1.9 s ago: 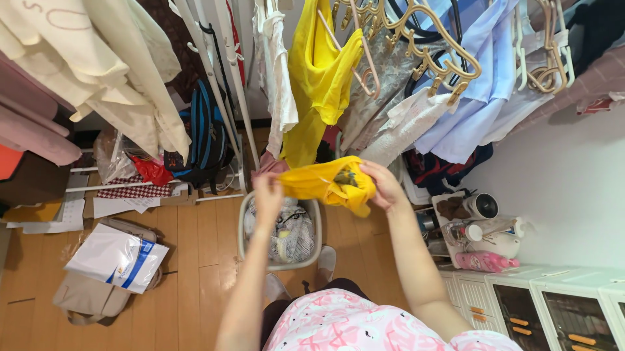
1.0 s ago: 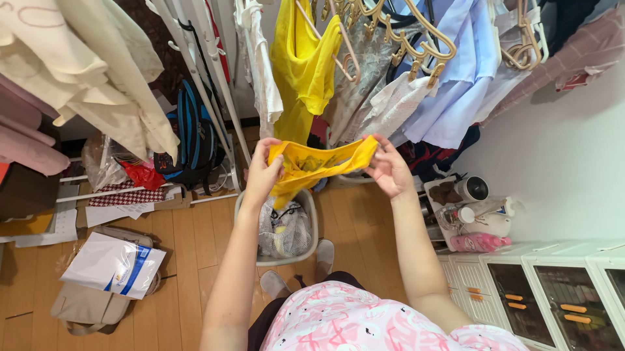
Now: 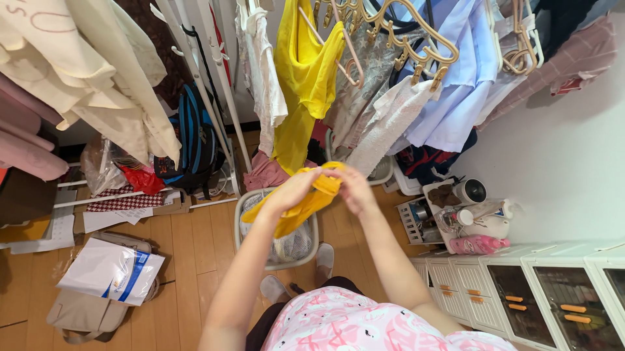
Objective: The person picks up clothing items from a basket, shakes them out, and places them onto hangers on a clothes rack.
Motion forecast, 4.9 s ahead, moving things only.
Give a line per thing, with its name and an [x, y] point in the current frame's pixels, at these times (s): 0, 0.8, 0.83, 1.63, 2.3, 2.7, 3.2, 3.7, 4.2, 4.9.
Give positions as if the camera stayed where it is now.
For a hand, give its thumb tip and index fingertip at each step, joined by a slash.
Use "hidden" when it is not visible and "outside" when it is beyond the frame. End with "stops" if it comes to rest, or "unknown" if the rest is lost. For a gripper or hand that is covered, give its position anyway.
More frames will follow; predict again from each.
golden yellow tank top: [303, 200] [322, 175] [322, 175] [332, 188] [344, 168] [388, 127] [381, 137] [398, 173] [375, 170] [401, 191]
black plastic hanger: [410, 21] [410, 21] [410, 21] [410, 21] [410, 21] outside outside outside [426, 146] [440, 189]
beige clip hanger with socks: [408, 44] [408, 44] [408, 44] [408, 44] [408, 44] outside outside outside [390, 20] [390, 20]
left hand: [315, 166]/[330, 177] [281, 153]/[279, 148] [279, 152]/[278, 147] [326, 158]/[331, 156] [377, 117]/[365, 111] [443, 61]/[431, 48] [402, 83]/[393, 58] [402, 106]/[388, 63] [371, 152]/[358, 146] [411, 136]/[408, 133]
right hand: [340, 171]/[334, 167] [369, 143]/[364, 130] [371, 142]/[366, 129] [336, 164]/[329, 158] [453, 80]/[455, 69] [428, 54]/[439, 30] [427, 41]/[422, 39] [432, 38]/[427, 34] [433, 162]/[430, 154] [468, 195]/[449, 209]

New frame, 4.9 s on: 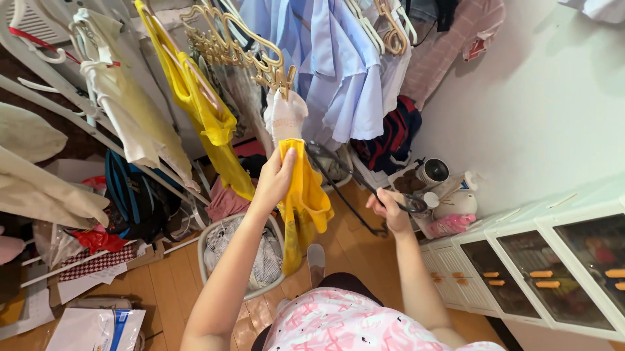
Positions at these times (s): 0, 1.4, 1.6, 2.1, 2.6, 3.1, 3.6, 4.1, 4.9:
golden yellow tank top: [303, 205] [308, 211] [311, 207] [305, 219] [350, 216] [300, 98] [269, 52] [279, 40] [278, 15]
black plastic hanger: [356, 190] [308, 183] [305, 188] [304, 200] [366, 172] [294, 42] [267, 18] [274, 17] outside
light blue shirts on hangers: [327, 68] [327, 68] [327, 68] [327, 68] [327, 68] [327, 68] [327, 68] [327, 68] [327, 40]
left hand: [294, 152]/[297, 148] [275, 182]/[272, 186] [271, 186]/[267, 191] [283, 192]/[280, 193] [325, 152]/[311, 144] [293, 96]/[266, 73] [309, 67]/[295, 51] [335, 62]/[329, 52] [318, 50]/[314, 37]
right hand: [382, 189]/[371, 206] [373, 189]/[368, 183] [378, 181]/[372, 169] [358, 201]/[353, 178] [410, 201]/[410, 208] [332, 84]/[339, 91] [310, 58]/[311, 45] [382, 41]/[382, 23] [349, 47]/[355, 41]

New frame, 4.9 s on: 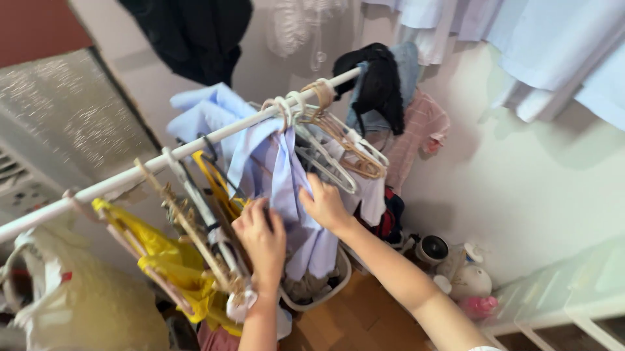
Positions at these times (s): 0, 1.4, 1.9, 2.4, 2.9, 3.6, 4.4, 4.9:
light blue shirts on hangers: [278, 185] outside outside outside outside outside hidden hidden
left hand: [273, 210]/[264, 200] outside outside outside outside outside outside outside
right hand: [303, 189]/[307, 182] outside outside outside outside unknown

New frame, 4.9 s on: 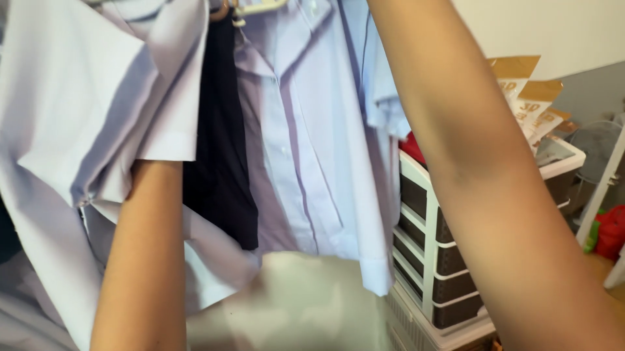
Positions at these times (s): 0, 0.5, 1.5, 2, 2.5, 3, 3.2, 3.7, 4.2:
light blue shirts on hangers: hidden [343, 133] hidden hidden hidden hidden hidden [323, 262] [323, 262]

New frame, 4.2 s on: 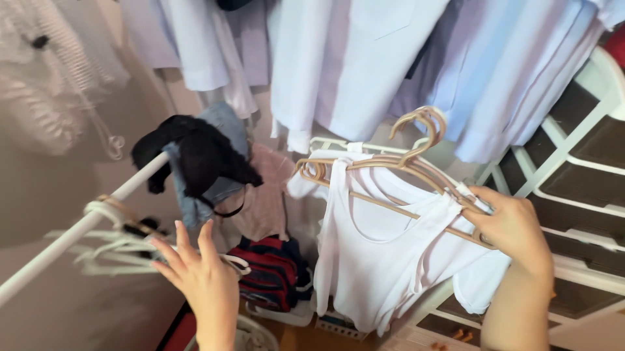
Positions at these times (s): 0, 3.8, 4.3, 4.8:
white tops on beige hangers: [391, 239] hidden hidden [368, 65]

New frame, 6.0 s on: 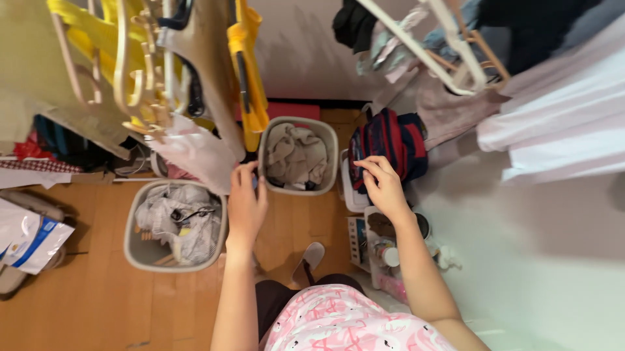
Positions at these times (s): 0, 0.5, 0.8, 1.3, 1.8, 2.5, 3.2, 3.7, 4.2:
pale yellow top: [185, 232] [185, 232] [185, 232] [198, 226] [167, 196] [119, 177] [122, 191] [186, 209] [191, 240]
left hand: [261, 179]/[256, 164] [198, 238]/[188, 225] [188, 250]/[175, 239] [190, 243]/[184, 236] [178, 213]/[158, 205] [55, 212]/[30, 192] [128, 169]/[131, 156] [141, 213]/[130, 183] [122, 209]/[122, 174]
right hand: [366, 172]/[358, 162] [265, 208]/[254, 202] [199, 216]/[193, 215] [195, 218]/[196, 212] [180, 187]/[178, 180] [216, 144]/[216, 129] [179, 173]/[180, 170] [246, 181]/[238, 169] [262, 180]/[255, 161]

